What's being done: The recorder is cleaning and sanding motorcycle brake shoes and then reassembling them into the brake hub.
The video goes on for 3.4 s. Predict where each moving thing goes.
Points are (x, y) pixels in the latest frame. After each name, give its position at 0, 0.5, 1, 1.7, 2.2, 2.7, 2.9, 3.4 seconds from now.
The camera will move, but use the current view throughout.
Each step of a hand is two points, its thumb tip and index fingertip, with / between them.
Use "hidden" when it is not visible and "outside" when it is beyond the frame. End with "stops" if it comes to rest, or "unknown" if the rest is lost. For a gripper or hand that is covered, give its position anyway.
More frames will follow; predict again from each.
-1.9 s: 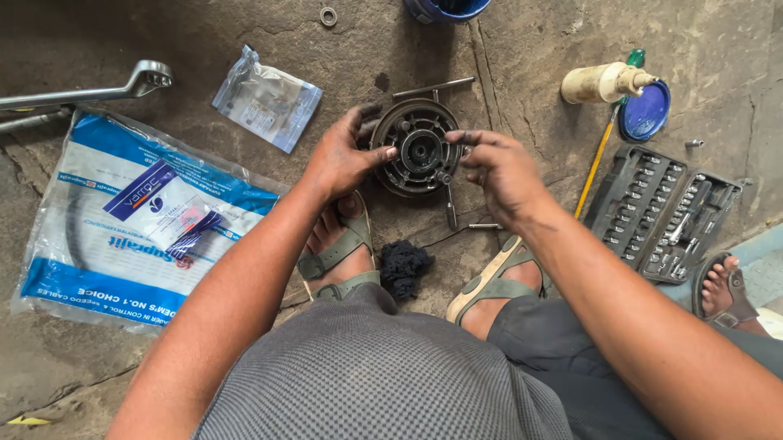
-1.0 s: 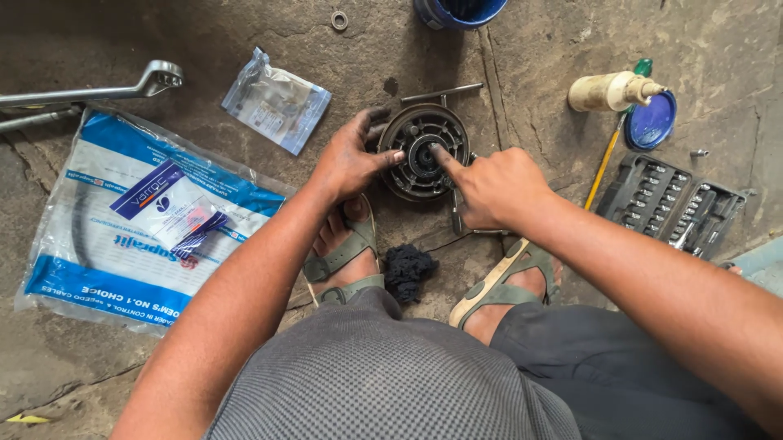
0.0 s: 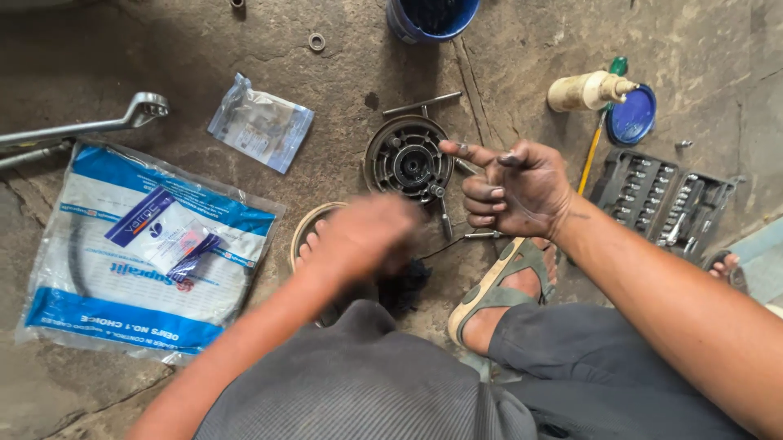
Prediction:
black cleaning rag: (404, 284) (397, 219) (380, 228) (269, 205) (286, 230) (324, 239) (316, 225) (295, 188)
left hand: (409, 235)/(403, 207) (385, 225)/(375, 193) (383, 226)/(358, 230) (286, 209)/(284, 191) (281, 213)/(289, 184) (359, 248)/(331, 194) (333, 213)/(318, 226) (334, 160)/(289, 154)
right hand: (510, 155)/(444, 149) (435, 240)/(422, 208) (401, 279)/(359, 249) (395, 226)/(336, 218) (370, 276)/(342, 250) (332, 227)/(314, 234) (365, 215)/(319, 267) (350, 259)/(317, 211)

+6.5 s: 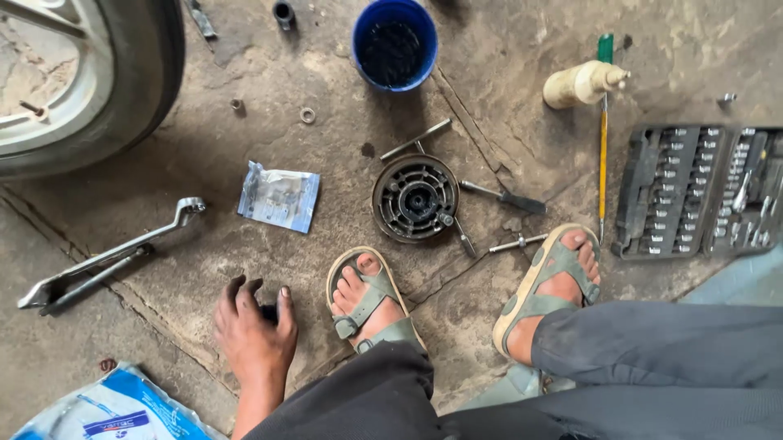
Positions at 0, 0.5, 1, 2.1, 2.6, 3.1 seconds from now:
black cleaning rag: (268, 313) (260, 331) stops
round blue lid: hidden (382, 54) (397, 43) (391, 147) (354, 234) (455, 31)
blue grease tub: (395, 46) (395, 46) (395, 46) (389, 145) (354, 219) (456, 43)
left hand: (285, 294)/(255, 283) (319, 108)/(314, 106) (375, 77)/(342, 60) (364, 180)/(343, 158) (368, 261)/(328, 186) (302, 275)/(239, 248)

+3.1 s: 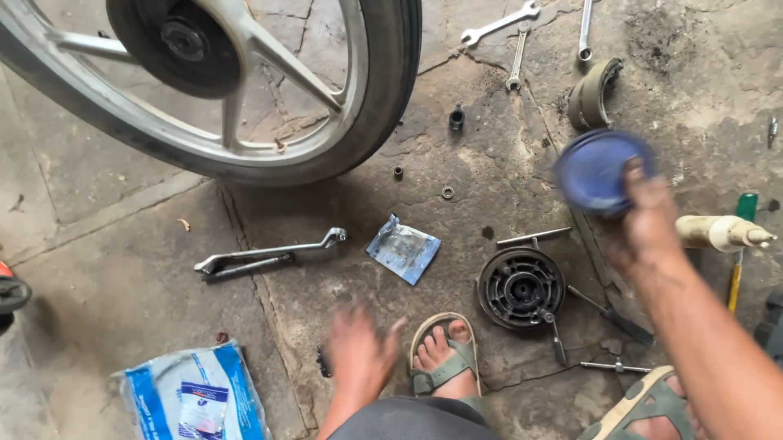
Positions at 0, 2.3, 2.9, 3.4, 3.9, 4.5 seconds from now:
black cleaning rag: (324, 362) hidden (406, 290) (463, 282) (425, 297) (486, 229)
round blue lid: (604, 171) (691, 195) stops
blue grease tub: (604, 181) (666, 192) stops
steel axle rod: (248, 268) (250, 316) (394, 333) (420, 349) (434, 275) (448, 306)
left hand: (408, 324)/(366, 284) (301, 303)/(300, 300) (355, 350)/(343, 338) (362, 373)/(349, 362) (360, 329)/(363, 323) (394, 326)/(397, 326)

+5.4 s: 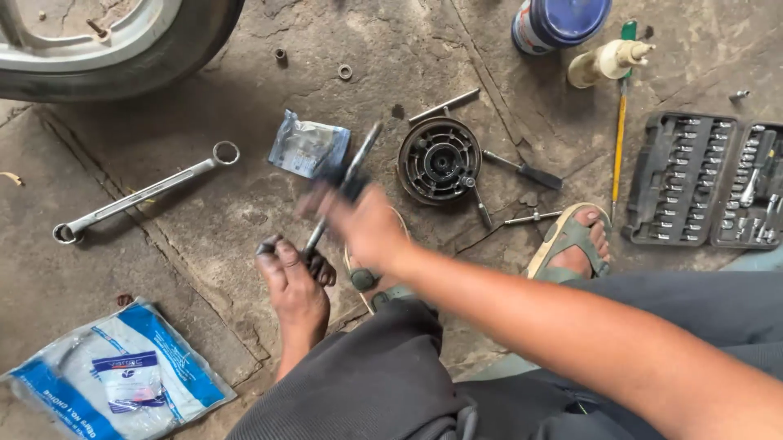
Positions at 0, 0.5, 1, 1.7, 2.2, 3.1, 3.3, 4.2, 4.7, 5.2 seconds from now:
black cleaning rag: (339, 186) (314, 216) (309, 205) (367, 194) (294, 227) hidden hidden hidden hidden hidden
steel axle rod: (343, 187) (336, 175) (329, 158) (260, 246) (260, 236) (260, 236) (260, 236) hidden hidden hidden
left hand: (285, 245)/(287, 241) (315, 236)/(303, 237) (313, 232)/(306, 230) (265, 297)/(285, 295) (311, 225)/(268, 186) unknown
right hand: (321, 186)/(311, 189) (306, 208)/(287, 212) (299, 201)/(285, 201) (358, 199)/(352, 186) (287, 220)/(280, 237) unknown

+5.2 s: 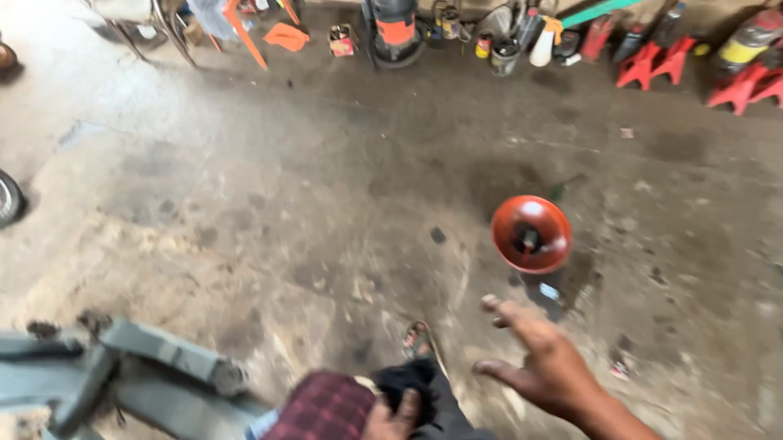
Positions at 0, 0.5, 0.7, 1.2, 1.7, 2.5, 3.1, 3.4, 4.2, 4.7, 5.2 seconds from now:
black cleaning rag: (401, 389) (439, 141) (412, 84) outside outside outside outside outside outside hidden hidden
left hand: (425, 391)/(425, 378) (443, 138)/(443, 137) (418, 91)/(417, 89) outside outside outside outside outside outside outside outside
right hand: (481, 369)/(486, 306) (444, 145)/(440, 117) (419, 70)/(411, 63) outside outside outside outside outside outside unknown

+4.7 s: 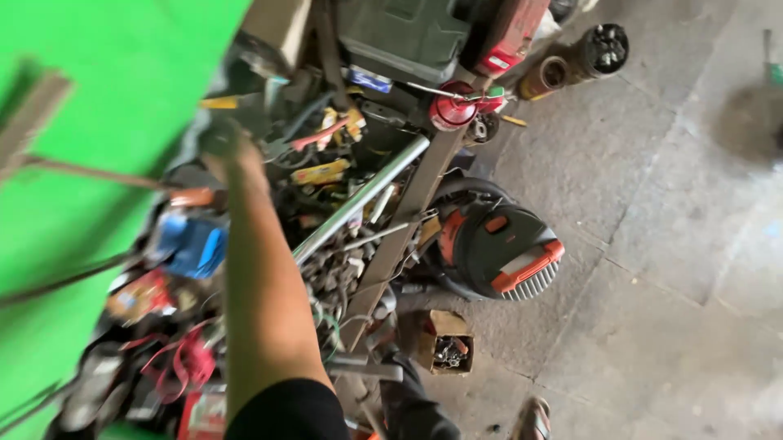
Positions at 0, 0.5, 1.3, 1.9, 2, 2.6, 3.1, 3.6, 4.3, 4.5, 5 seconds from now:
dark sandpaper sheet with yellow back: (220, 104) (280, 132) outside outside outside outside outside outside outside outside (437, 437)
left hand: (251, 135)/(251, 142) (285, 157)/(288, 160) outside outside outside outside outside outside outside outside outside

